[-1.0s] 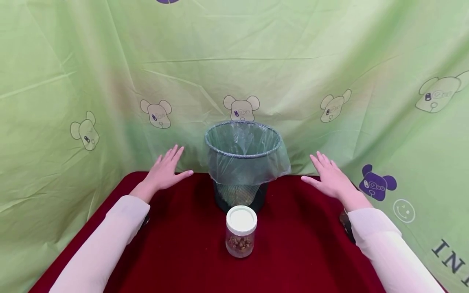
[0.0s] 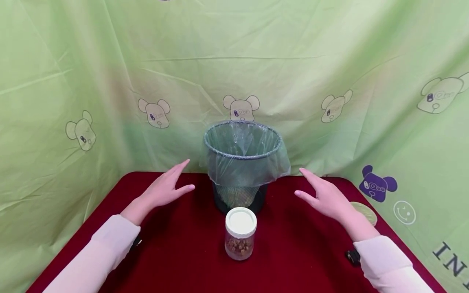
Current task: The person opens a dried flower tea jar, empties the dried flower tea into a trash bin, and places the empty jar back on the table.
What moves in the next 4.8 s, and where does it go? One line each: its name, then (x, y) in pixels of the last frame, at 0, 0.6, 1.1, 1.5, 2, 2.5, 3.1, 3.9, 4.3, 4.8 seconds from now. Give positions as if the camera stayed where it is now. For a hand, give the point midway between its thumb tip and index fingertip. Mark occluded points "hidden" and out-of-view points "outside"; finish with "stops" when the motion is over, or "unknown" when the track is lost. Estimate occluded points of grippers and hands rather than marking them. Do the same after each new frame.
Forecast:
left hand: (195, 173) (208, 193) (223, 213) (233, 223) (241, 222) (245, 223) stops
right hand: (304, 183) (287, 201) (272, 212) (261, 219) (250, 230) (247, 233) stops

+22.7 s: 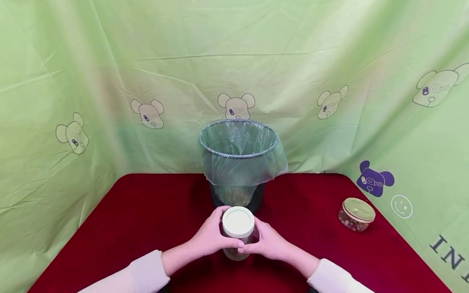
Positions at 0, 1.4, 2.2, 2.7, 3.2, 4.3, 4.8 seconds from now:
white round jar lid: (238, 221) (239, 220) (235, 214) (222, 208) (210, 206) (209, 217) (212, 222)
left hand: (242, 226) (245, 223) (242, 218) (229, 211) (216, 208) (214, 221) (218, 225)

